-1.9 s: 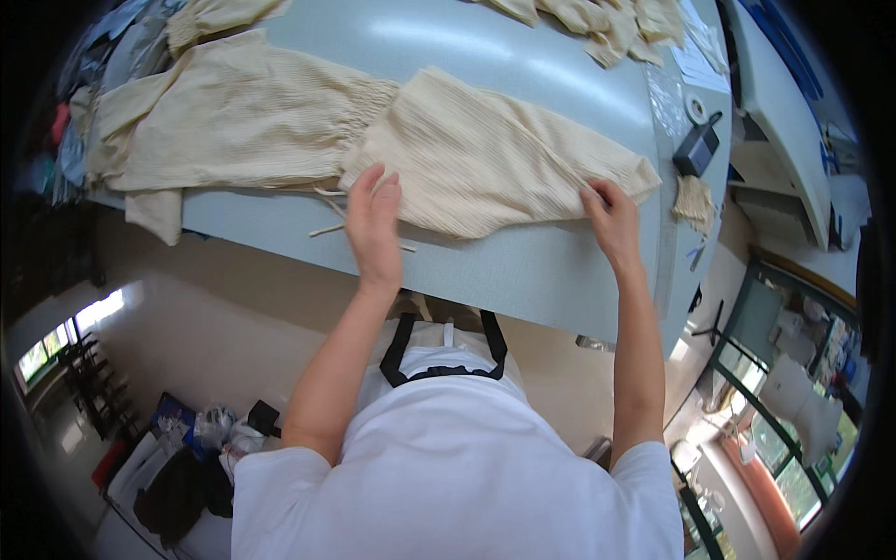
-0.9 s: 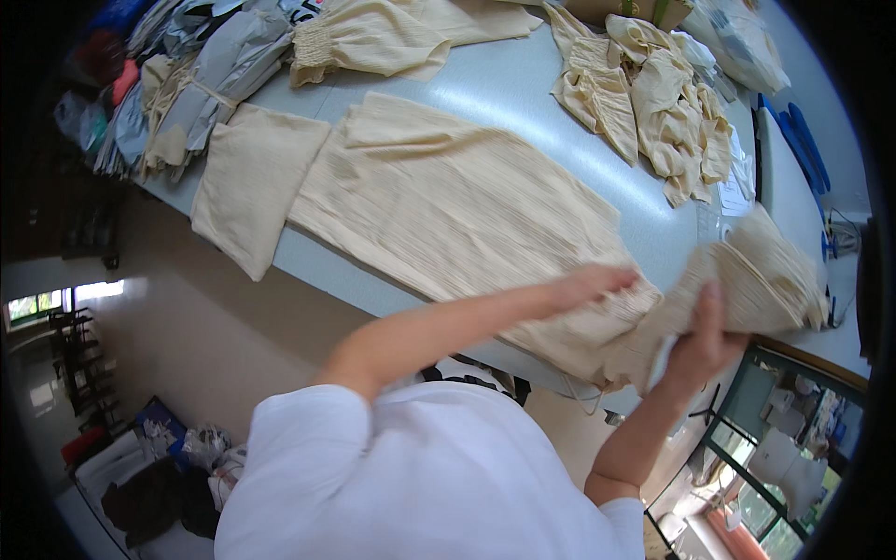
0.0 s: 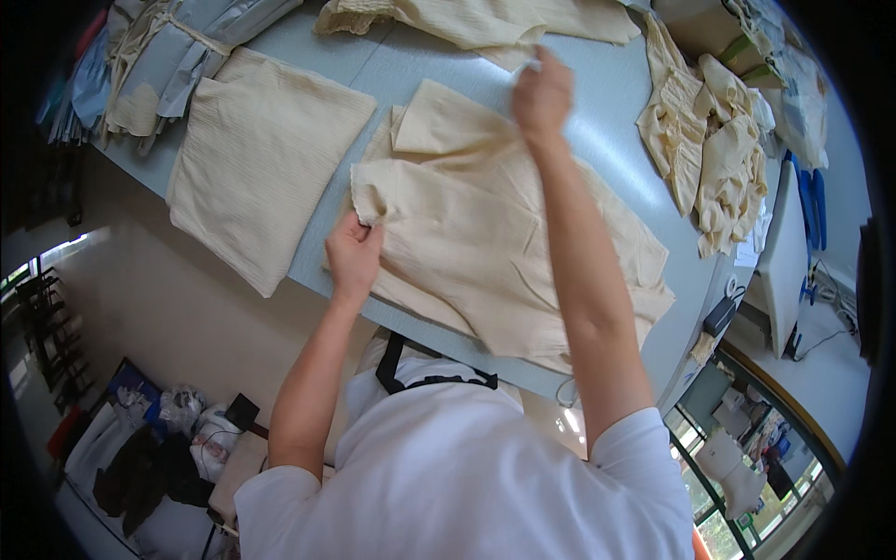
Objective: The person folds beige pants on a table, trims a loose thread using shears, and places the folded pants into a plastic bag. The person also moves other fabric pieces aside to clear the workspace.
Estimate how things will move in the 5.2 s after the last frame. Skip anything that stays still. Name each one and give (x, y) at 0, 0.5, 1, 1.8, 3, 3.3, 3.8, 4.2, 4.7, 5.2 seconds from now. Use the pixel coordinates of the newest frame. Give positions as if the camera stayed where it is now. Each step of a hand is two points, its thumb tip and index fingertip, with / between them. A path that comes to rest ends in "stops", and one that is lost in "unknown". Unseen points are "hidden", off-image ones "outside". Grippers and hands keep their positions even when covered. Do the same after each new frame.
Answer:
beige drawstring pants: (490, 231) (519, 253) (637, 247) (535, 264) (565, 280) (543, 251) (551, 248) (522, 239) stops
left hand: (383, 228)/(377, 217) (403, 244)/(380, 219) outside/(416, 11) (390, 211)/(381, 183) (477, 183)/(489, 163) (452, 122)/(450, 105) (471, 202)/(460, 214) (413, 216)/(408, 212) (528, 324)/(536, 316) (467, 244)/(462, 244)
right hand: (509, 80)/(520, 63) (618, 355)/(619, 351) (750, 371)/(744, 349) (627, 363)/(640, 360) (634, 292)/(631, 285) (616, 255)/(632, 237) (581, 318)/(584, 291) (563, 323)/(574, 294) (575, 239)/(570, 229) (591, 275)/(585, 259)

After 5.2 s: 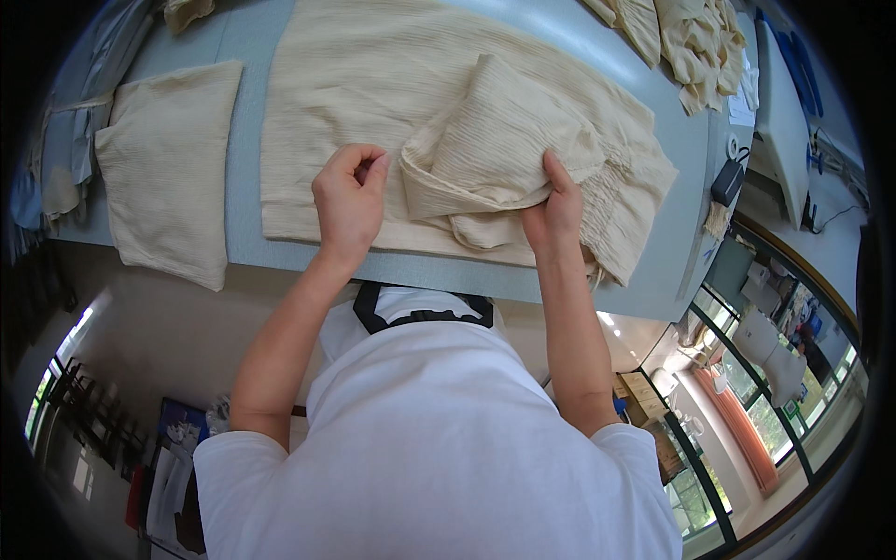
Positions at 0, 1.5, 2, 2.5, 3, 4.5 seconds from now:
beige drawstring pants: (455, 140) (473, 147) (480, 155) (483, 146) (493, 148) (447, 127)
left hand: (384, 158)/(379, 161) (438, 158)/(435, 161) (436, 168)/(435, 177) (438, 163)/(438, 173) (484, 171)/(495, 162) (361, 153)/(359, 158)
right hand: (554, 155)/(544, 139) (593, 232)/(597, 217) (579, 249)/(573, 244) (489, 184)/(485, 184) (520, 178)/(509, 184) (677, 259)/(679, 260)

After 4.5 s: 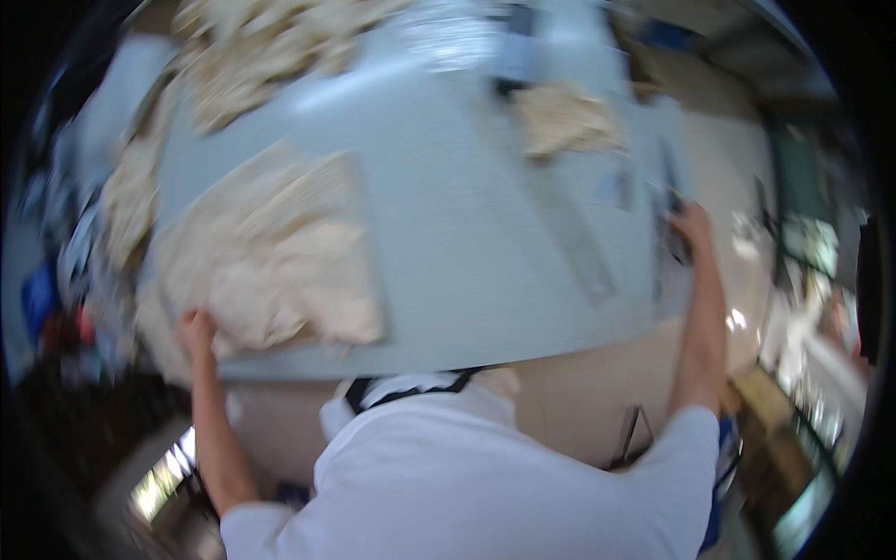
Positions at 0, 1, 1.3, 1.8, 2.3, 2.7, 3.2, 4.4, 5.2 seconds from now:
beige drawstring pants: (273, 252) (227, 283) (227, 282) (223, 286) (225, 285) stops
black shears: (675, 217) (209, 385) (220, 375) (236, 362) (243, 356) (238, 361) (232, 371) (231, 362) (228, 363)
left hand: (203, 309)/(206, 311) (219, 305)/(225, 306) (221, 303)/(227, 303) (220, 304)/(223, 306) (222, 303)/(227, 304) (218, 345)/(223, 348) (216, 306)/(220, 308) stops
right hand: (673, 216)/(683, 214) (237, 411)/(240, 386) (243, 416)/(266, 381) (256, 392)/(281, 372) (264, 388)/(286, 361) (261, 404)/(282, 371) (250, 405)/(276, 383) (250, 391)/(273, 371) (247, 392)/(270, 372)

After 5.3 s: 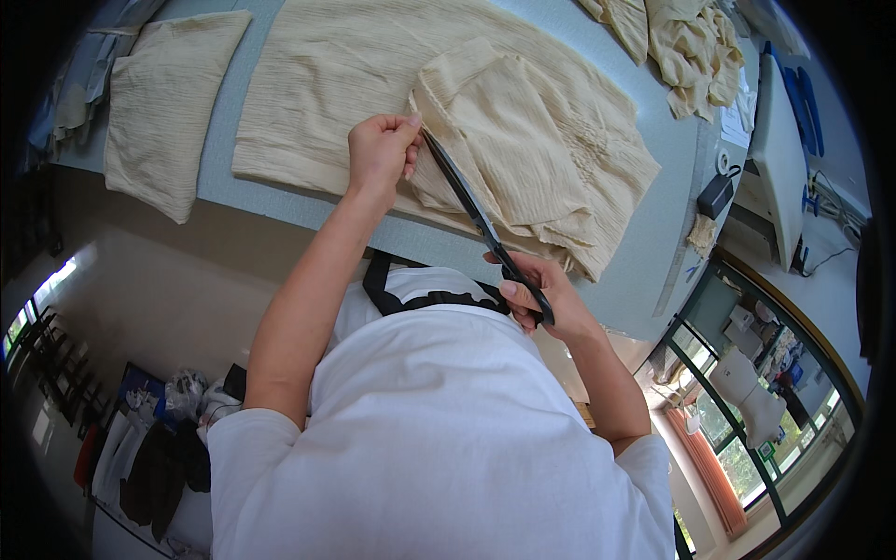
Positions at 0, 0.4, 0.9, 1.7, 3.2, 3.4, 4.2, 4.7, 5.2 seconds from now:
beige drawstring pants: (448, 119) (451, 118) (450, 118) (450, 119) (501, 130) (495, 128) (444, 108) stops
black shears: (491, 234) (491, 231) (490, 227) (495, 225) (610, 269) stops
left hand: (414, 118)/(418, 131) (415, 117)/(419, 131) (416, 117)/(419, 132) (413, 118)/(417, 131) (481, 224)/(525, 186) (478, 227)/(518, 178) (299, 93)/(298, 97) (383, 100)/(383, 70) (501, 147)/(503, 99)
right hand: (500, 286)/(489, 265) (499, 280)/(488, 262) (497, 278)/(487, 261) (502, 276)/(494, 258) (604, 253)/(610, 248) (566, 206)/(573, 199) (554, 206)/(568, 186) (604, 220)/(632, 212) (637, 226)/(630, 207)

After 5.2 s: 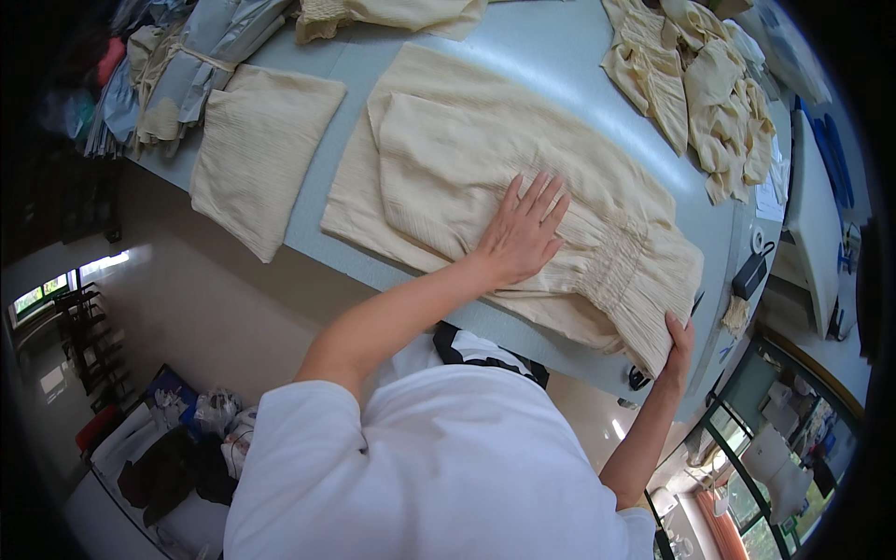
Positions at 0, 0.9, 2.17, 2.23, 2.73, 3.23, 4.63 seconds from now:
beige drawstring pants: (511, 203) (442, 161) (414, 180) (417, 174) (184, 139) (243, 150) (235, 152)
left hand: (558, 241)/(562, 198) (375, 154)/(375, 145) (380, 179)/(382, 167) (381, 165)/(388, 153) (168, 145)/(187, 129) (245, 160)/(245, 154) (168, 288)/(170, 287)
right hand: (671, 313)/(667, 294) (466, 230)/(482, 210) (504, 254)/(512, 244) (511, 255)/(511, 242) (260, 191)/(281, 176) (306, 189)/(332, 181) (111, 185)/(114, 181)

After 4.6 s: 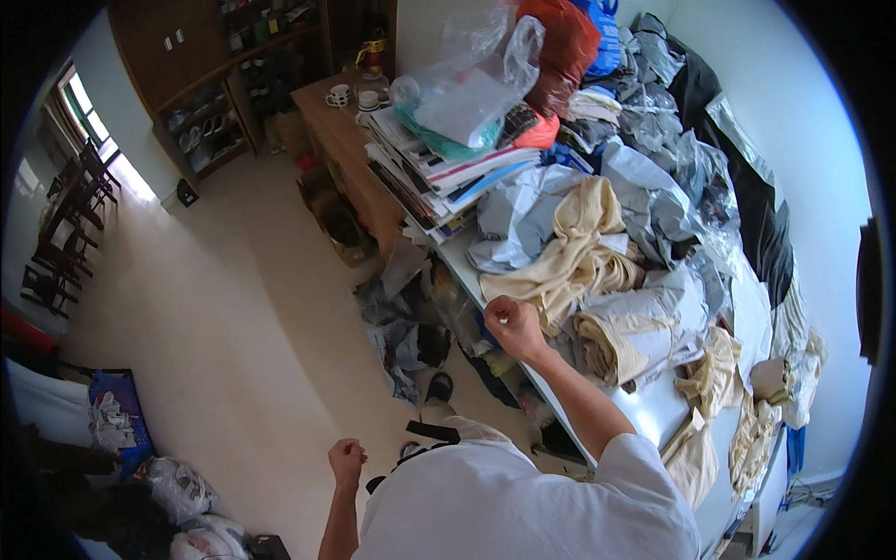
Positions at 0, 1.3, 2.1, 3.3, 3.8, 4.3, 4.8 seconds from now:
clear plastic bag with red print: hidden (372, 46) (372, 46) (235, 173) (284, 358) (473, 506) (643, 490)
left hand: (358, 443)/(359, 443) (226, 253)/(229, 250) (344, 69)/(349, 70) (266, 147)/(283, 148) (309, 301)/(301, 306) (419, 508)/(420, 520) (639, 422)/(646, 427)
right hand: (490, 316)/(490, 312) (310, 195)/(312, 200) (311, 132)/(310, 134) (194, 214)/(198, 213) (212, 383)/(224, 388) (430, 501)/(479, 525) (653, 548)/(667, 541)

